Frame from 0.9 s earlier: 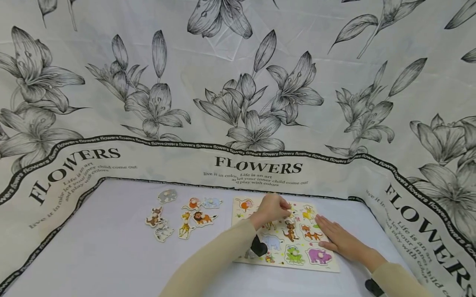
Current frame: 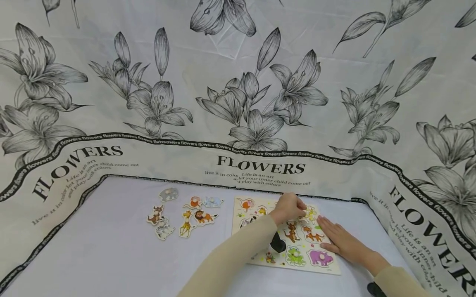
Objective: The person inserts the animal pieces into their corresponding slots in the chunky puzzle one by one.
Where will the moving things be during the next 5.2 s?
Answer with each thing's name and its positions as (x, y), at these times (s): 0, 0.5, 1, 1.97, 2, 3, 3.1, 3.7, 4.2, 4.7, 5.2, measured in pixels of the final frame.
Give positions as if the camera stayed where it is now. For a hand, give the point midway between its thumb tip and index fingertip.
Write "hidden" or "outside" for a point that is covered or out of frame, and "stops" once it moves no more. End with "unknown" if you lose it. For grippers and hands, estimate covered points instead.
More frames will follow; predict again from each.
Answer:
left hand: (312, 212) (315, 212) (316, 213) (318, 213) (318, 213) (312, 209) (308, 209) (294, 203) (278, 199) (257, 196) (239, 197)

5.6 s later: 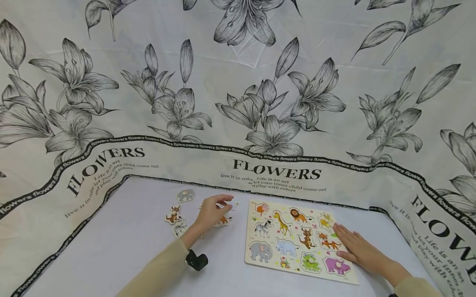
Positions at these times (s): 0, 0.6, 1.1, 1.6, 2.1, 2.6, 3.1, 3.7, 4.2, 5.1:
lion puzzle piece: (224, 220) (224, 220) (224, 220) (221, 219) (221, 219) (221, 219) (221, 220) (221, 219) (227, 219) (245, 221)
left hand: (240, 201) (228, 207) (227, 213) (228, 216) (228, 217) (229, 217) (229, 217) (229, 216) (233, 216) (253, 219)

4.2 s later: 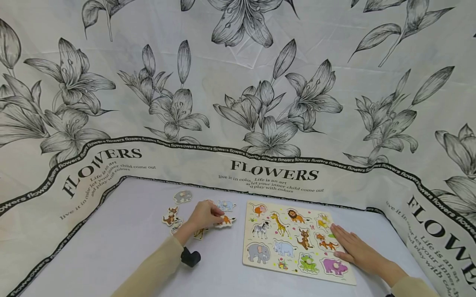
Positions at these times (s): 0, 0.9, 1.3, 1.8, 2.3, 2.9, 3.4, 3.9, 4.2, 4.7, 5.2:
lion puzzle piece: (225, 220) (243, 222) (251, 222) (259, 221) (267, 219) (281, 216) (289, 216) (292, 215) (293, 215) (295, 217) (298, 218)
left hand: (231, 217) (250, 219) (259, 219) (266, 218) (274, 216) (288, 213) (295, 212) (298, 211) (299, 212) (301, 213) (304, 213)

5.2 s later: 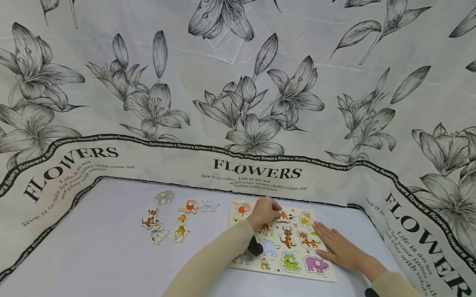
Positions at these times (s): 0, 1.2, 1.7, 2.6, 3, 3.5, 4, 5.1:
left hand: (288, 211) (289, 212) (289, 212) (287, 208) (282, 206) (272, 204) (259, 203) (234, 201)

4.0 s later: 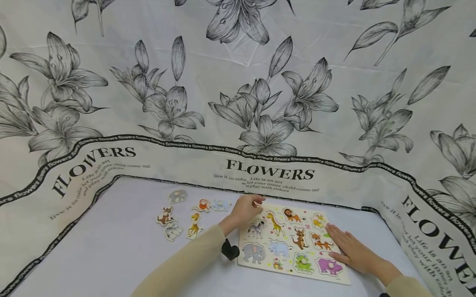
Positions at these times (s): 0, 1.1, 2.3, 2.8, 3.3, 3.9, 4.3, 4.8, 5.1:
left hand: (271, 203) (246, 201) (219, 202) (204, 202) (191, 202) (179, 202) (176, 205) (174, 209) (175, 210)

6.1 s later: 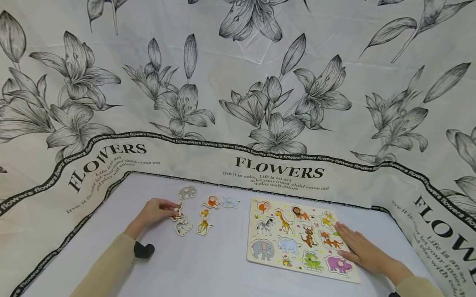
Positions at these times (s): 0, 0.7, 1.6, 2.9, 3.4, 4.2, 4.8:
brown kangaroo puzzle piece: (178, 211) (178, 211) (187, 209) (215, 213) (227, 213) (241, 215) (253, 216)
left hand: (185, 209) (185, 210) (195, 205) (225, 210) (236, 211) (250, 213) (261, 214)

